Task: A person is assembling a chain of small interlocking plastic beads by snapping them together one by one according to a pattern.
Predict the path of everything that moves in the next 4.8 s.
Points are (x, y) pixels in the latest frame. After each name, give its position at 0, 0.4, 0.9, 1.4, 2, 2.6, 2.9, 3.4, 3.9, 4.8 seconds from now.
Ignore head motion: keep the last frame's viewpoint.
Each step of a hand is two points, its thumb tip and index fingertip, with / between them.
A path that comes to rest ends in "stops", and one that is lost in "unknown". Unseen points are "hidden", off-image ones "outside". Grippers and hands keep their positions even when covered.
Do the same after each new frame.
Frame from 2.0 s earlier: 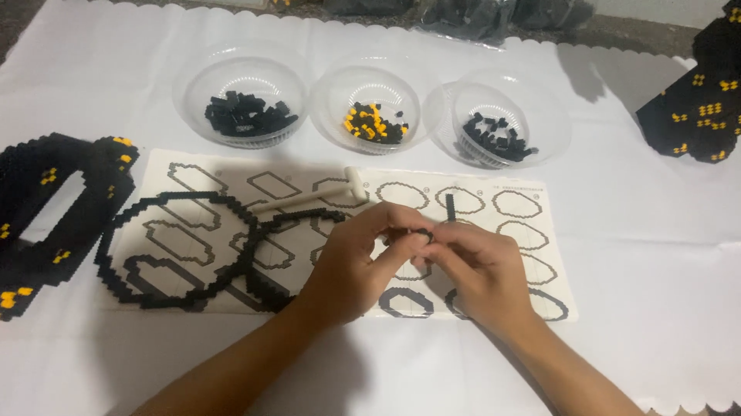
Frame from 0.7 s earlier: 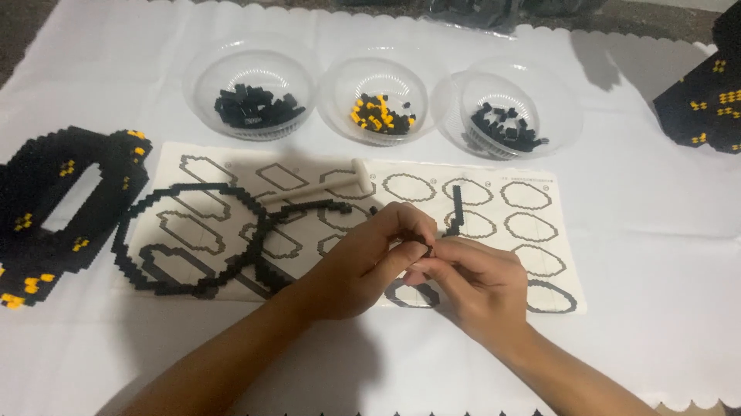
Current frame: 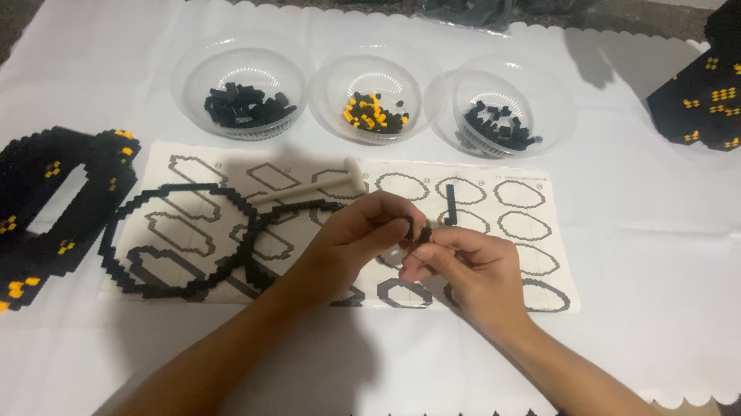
curved black bead chain: (252, 245) (252, 245) (252, 245) (248, 275) (252, 279) (283, 282) (285, 278) (301, 276) (352, 277) (372, 255)
small black bead piece: (425, 235) (424, 227) (418, 224) (384, 225) (353, 207) (379, 213) (375, 213) (388, 218) (407, 204) (417, 203)
small black bead: (409, 228) (402, 226) (378, 211) hidden hidden hidden hidden hidden hidden hidden
left hand: (400, 225)/(420, 220) (398, 216)/(410, 209) (378, 194)/(388, 190) (353, 214)/(350, 203) (312, 208)/(359, 195) (361, 218)/(377, 219) (367, 208)/(381, 201) (376, 222)/(386, 217) (397, 207)/(398, 202) (404, 207)/(409, 193)
right hand: (413, 250)/(407, 250) (418, 242)/(410, 245) (417, 238)/(414, 251) (398, 233)/(391, 223) (359, 223)/(354, 212) (376, 228)/(368, 247) (382, 219)/(371, 231) (388, 231)/(401, 202) (411, 211)/(420, 178) (414, 215)/(426, 194)

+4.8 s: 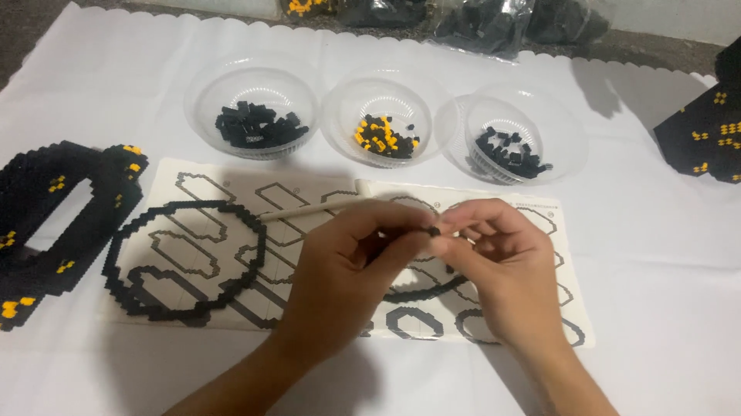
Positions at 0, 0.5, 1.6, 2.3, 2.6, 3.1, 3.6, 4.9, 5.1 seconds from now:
curved black bead chain: (391, 289) (396, 291) (391, 276) (404, 293) (396, 290) (381, 298) (358, 335) (287, 266) (287, 266)
small black bead piece: (434, 232) (443, 252) (447, 241) (441, 259) (441, 261) (440, 266) (447, 263) (446, 262) (440, 261)
left hand: (425, 239)/(430, 224) (436, 271)/(433, 244) (427, 243)/(441, 232) (425, 250)/(435, 245) (422, 258)/(427, 249) (410, 241)/(424, 232) (412, 250)/(429, 235) (405, 244)/(403, 208) (421, 260)/(431, 253)
right hand: (431, 244)/(444, 224) (446, 257)/(456, 234) (459, 245)/(462, 222) (428, 268)/(426, 269) (396, 302)/(403, 307) (428, 278)/(425, 276) (439, 275)/(428, 274) (450, 273)/(429, 270) (448, 271)/(428, 262)

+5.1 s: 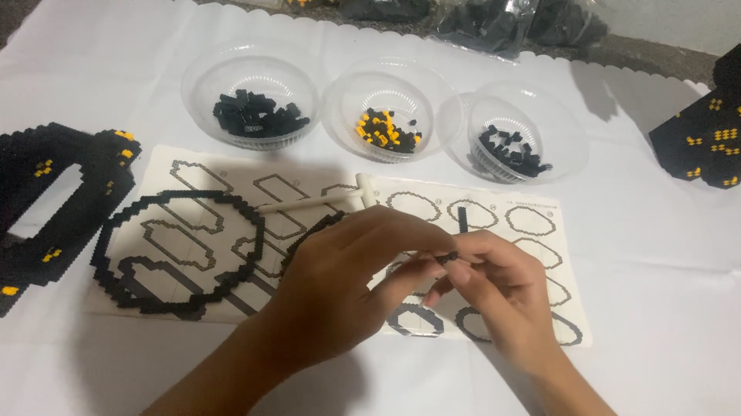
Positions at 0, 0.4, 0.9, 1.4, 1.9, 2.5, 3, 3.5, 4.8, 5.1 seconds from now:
straight black bead strip with stepped end: (462, 220) (462, 220) (462, 220) (462, 220) (462, 220) (462, 220) (462, 220) (462, 220) (462, 233) (500, 210)
small black bead piece: (449, 257) (437, 245) (442, 239) (438, 246) (437, 246) (437, 246) (435, 248) (438, 247) hidden hidden
left hand: (432, 254)/(445, 247) (422, 243)/(428, 237) (428, 249)/(438, 219) (426, 249)/(438, 235) (420, 242)/(431, 233) (419, 240)/(429, 229) (420, 243)/(425, 251) (404, 239)/(438, 223) (412, 226)/(419, 207) (409, 227)/(411, 209)
right hand: (454, 268)/(434, 258) (441, 258)/(417, 257) (454, 249)/(425, 255) (445, 247)/(416, 257) (442, 250)/(415, 259) (442, 251)/(418, 240) (439, 249)/(413, 257) (446, 247)/(421, 267) (469, 255)/(480, 230) (484, 229)/(477, 226)

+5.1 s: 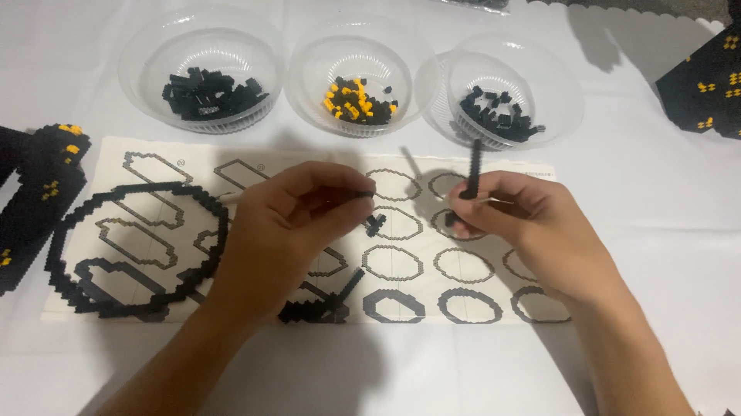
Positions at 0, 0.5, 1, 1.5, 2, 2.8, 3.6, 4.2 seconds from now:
straight black bead strip with stepped end: (472, 183) (464, 175) (447, 191) stops
left hand: (367, 209)/(369, 188) (375, 218)/(384, 197) (390, 229)/(394, 205) (396, 234)/(400, 212) (386, 225)/(395, 204) (368, 215)/(377, 202) (387, 227)/(394, 212) (400, 237)/(404, 216)
right hand: (461, 204)/(454, 201) (453, 206)/(438, 199) (436, 236)/(430, 205) (430, 244)/(422, 197) (433, 239)/(427, 198) (435, 233)/(426, 191) (430, 240)/(420, 195) (432, 230)/(429, 197)

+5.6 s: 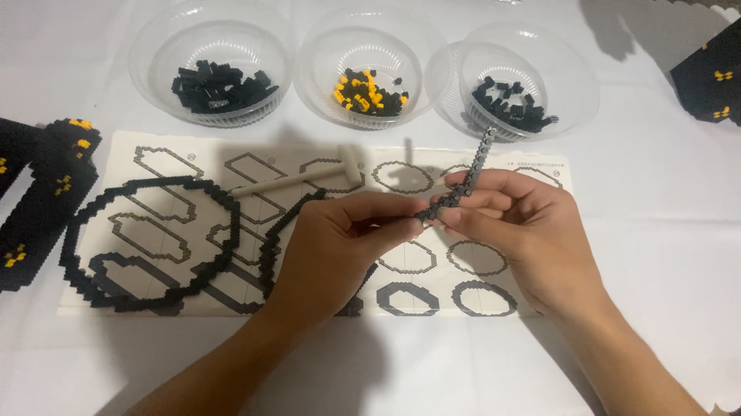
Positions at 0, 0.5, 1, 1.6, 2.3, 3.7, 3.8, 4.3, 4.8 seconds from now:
right hand: (449, 219)/(458, 197) (449, 220)/(455, 193) (448, 221)/(459, 198) (447, 221)/(452, 192) (447, 222)/(451, 191) (444, 224)/(447, 191) stops

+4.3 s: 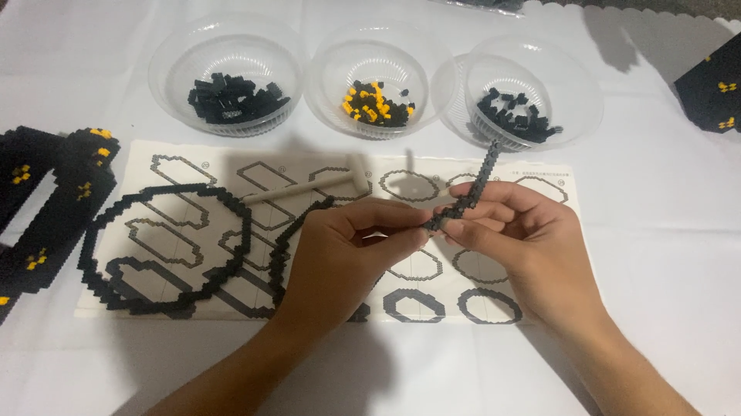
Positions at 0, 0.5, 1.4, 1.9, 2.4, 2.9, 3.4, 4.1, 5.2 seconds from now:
straight black bead strip with stepped end: (478, 188) (477, 190) (472, 190) (470, 190) (468, 189) (462, 187) (473, 178) (476, 177) (477, 174)
left hand: (424, 235)/(427, 214) (426, 238)/(431, 217) (424, 241)/(431, 224) (421, 240)/(428, 226) (419, 228)/(414, 198) (423, 231)/(412, 203) (395, 202)/(392, 180) (376, 214)/(377, 199) (371, 236)/(382, 193)
right hand: (452, 229)/(453, 194) (451, 229)/(451, 195) (450, 234)/(448, 195) (448, 234)/(447, 204) (443, 231)/(453, 222) (441, 222)/(450, 224) (460, 209)/(465, 209) (473, 200)/(469, 195) (480, 193)/(470, 187)

